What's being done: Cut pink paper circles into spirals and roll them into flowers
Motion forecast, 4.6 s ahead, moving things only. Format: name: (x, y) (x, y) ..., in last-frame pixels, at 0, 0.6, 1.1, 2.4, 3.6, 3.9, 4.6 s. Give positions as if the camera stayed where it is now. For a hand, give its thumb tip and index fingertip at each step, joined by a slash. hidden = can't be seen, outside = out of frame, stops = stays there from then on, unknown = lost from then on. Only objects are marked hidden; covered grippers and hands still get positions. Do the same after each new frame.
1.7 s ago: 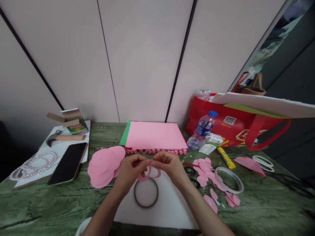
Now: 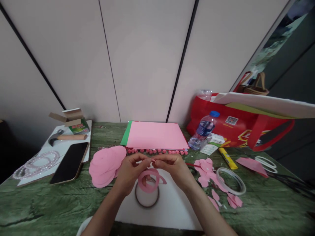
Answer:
right hand: (155, 163)/(152, 160) (155, 161)/(152, 158) (154, 159)/(151, 159) (156, 162)/(157, 155) stops

